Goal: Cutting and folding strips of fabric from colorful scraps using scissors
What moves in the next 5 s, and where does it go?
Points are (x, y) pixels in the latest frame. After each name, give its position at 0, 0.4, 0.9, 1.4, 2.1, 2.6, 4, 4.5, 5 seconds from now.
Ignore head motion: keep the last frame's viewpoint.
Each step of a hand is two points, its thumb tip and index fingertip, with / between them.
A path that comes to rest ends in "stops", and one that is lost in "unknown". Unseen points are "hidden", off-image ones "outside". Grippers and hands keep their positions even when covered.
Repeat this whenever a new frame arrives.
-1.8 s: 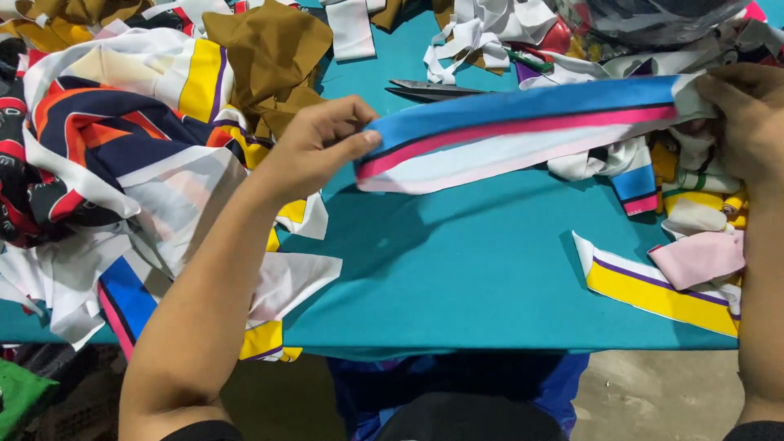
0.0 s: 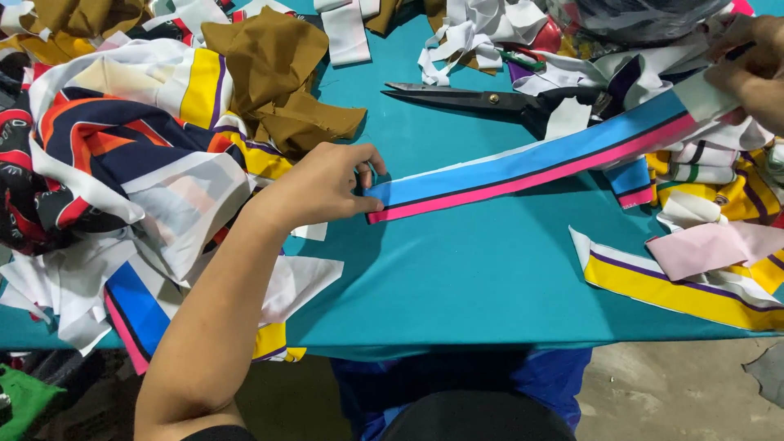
blue, pink and white striped fabric strip: (545, 162) (534, 165) (507, 167) (411, 201) (452, 187) (459, 185) (456, 186) (457, 185) (497, 171)
left hand: (385, 212)/(384, 180) (386, 202)/(372, 191) (405, 211)/(409, 197) (382, 187)/(378, 184) (395, 195)/(399, 174) (411, 220)/(421, 188) (391, 209)/(391, 195) (398, 206)/(411, 180) (484, 194)/(483, 164)
right hand: (713, 68)/(720, 46) (682, 82)/(683, 60) (578, 103)/(576, 77) (422, 157)/(412, 145) (503, 171)/(480, 126) (508, 214)/(490, 154) (513, 168)/(513, 168) (516, 165)/(517, 163) (513, 178)/(514, 162)

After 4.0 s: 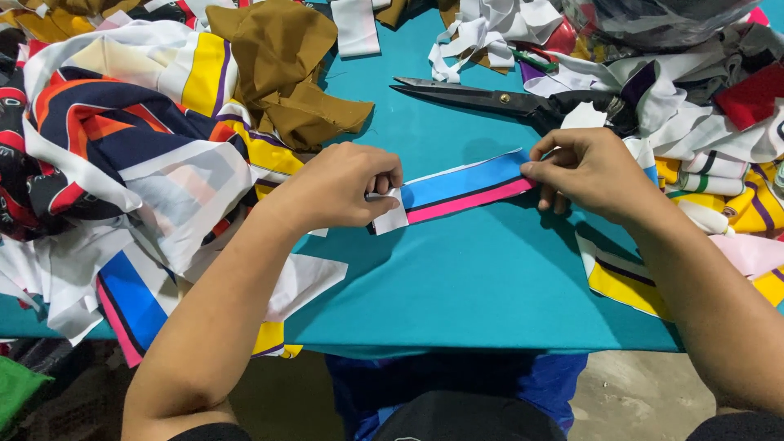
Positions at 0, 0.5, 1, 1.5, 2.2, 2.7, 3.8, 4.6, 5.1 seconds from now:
blue, pink and white striped fabric strip: (463, 187) (464, 187) (505, 174) (510, 170) (508, 169) (506, 168) (517, 164) (511, 162) (511, 160)
left hand: (395, 208)/(396, 194) (403, 206)/(417, 179) (491, 197)/(492, 166) (498, 181)/(515, 149) (508, 182)/(518, 150) (506, 185)/(520, 146) (535, 177)/(523, 131) (532, 173)/(531, 140) (495, 166)/(497, 162)
right hand: (522, 171)/(522, 171) (525, 169)/(526, 167) (521, 182)/(522, 165) (528, 198)/(521, 153) (522, 176)/(518, 172) (524, 173)/(520, 174) (518, 159)/(520, 140) (537, 150)/(530, 134) (580, 136)/(550, 117)

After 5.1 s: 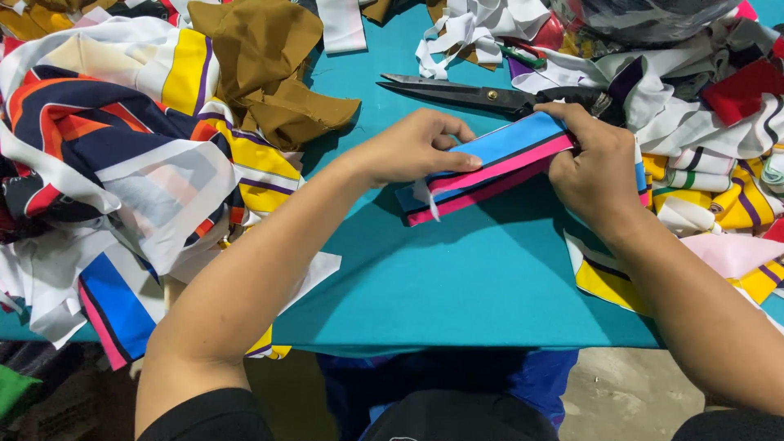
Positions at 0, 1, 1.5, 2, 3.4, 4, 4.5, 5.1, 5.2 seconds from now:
blue, pink and white striped fabric strip: (496, 157) (512, 149) (509, 150) (517, 150) (455, 187) (444, 170) stops
left hand: (479, 163)/(483, 159) (448, 167)/(438, 172) (432, 182)/(417, 175) (443, 193)/(443, 167) (370, 196)/(387, 174) (366, 187)/(376, 158) (369, 193)/(376, 162) (390, 209)/(384, 167) (390, 222)/(390, 177)
right hand: (565, 132)/(535, 113) (582, 125)/(570, 87) (587, 129)/(571, 85) (586, 128)/(571, 85) (528, 172)/(505, 128) (516, 159)/(498, 129) (482, 193)/(471, 126) (504, 147)/(520, 150) (495, 153)/(509, 153)

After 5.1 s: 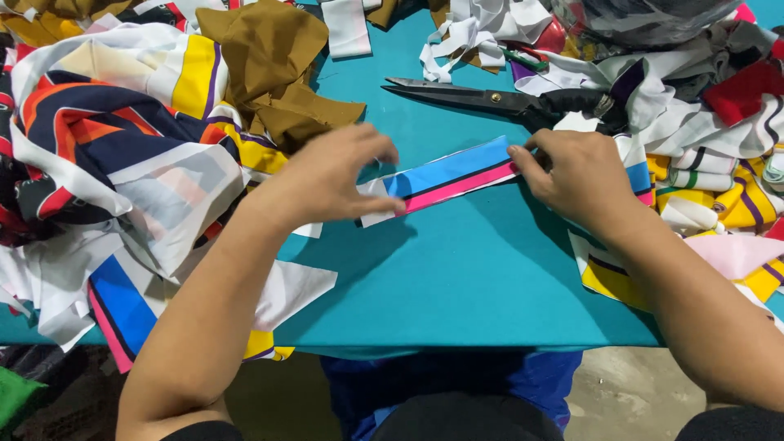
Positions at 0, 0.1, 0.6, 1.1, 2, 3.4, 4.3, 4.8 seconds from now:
blue, pink and white striped fabric strip: (446, 178) (447, 176) (453, 176) (499, 165) (473, 168) (493, 180) (491, 173) (503, 168)
left hand: (399, 210)/(393, 168) (398, 223)/(398, 178) (399, 194)/(396, 178) (469, 172)/(478, 161) (468, 169)/(487, 132) (503, 154)/(496, 141) (488, 156)/(502, 137) (516, 179)/(504, 101)
right hand: (511, 149)/(526, 152) (501, 155)/(515, 155) (519, 154)/(514, 152) (525, 152)/(522, 147) (485, 171)/(477, 163) (514, 159)/(504, 143) (513, 158)/(495, 134) (508, 161)/(498, 146)

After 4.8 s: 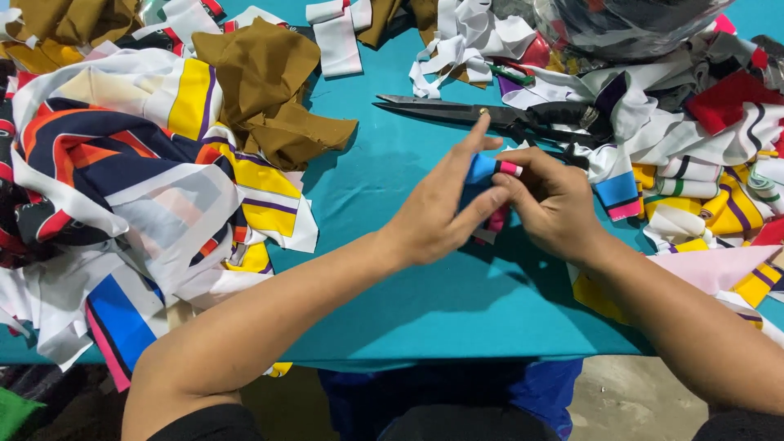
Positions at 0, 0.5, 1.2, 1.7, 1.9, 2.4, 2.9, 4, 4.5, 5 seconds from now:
left hand: (500, 192)/(485, 118) (489, 184)/(487, 159) (469, 165)/(478, 150) (502, 177)/(511, 151) (487, 172)/(496, 144) (479, 174)/(483, 149) (488, 170)/(486, 166) (488, 167)/(495, 162) (492, 175)/(497, 159) (473, 168)/(484, 150)
right hand: (493, 174)/(483, 160) (497, 168)/(487, 158) (506, 172)/(498, 157) (504, 174)/(488, 125) (503, 178)/(499, 126) (492, 175)/(486, 140) (507, 163)/(502, 149) (510, 166)/(480, 157) (510, 175)/(519, 102) (491, 179)/(489, 136)

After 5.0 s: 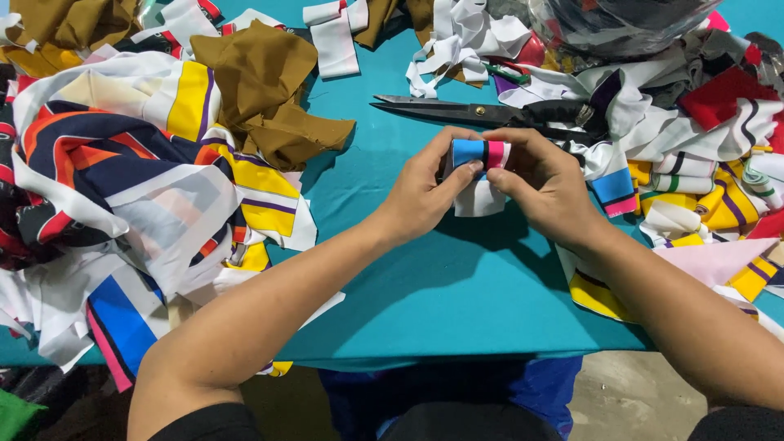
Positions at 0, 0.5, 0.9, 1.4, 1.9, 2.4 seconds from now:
left hand: (470, 165)/(480, 148) (469, 170)/(474, 152) (467, 172)/(482, 161) (474, 170)/(478, 181) (474, 168)/(482, 163) (477, 174)/(474, 146)
right hand: (488, 176)/(486, 133) (499, 160)/(490, 137) (495, 159)/(490, 138) (500, 159)/(496, 141) (489, 167)/(487, 144) (488, 177)/(488, 152)

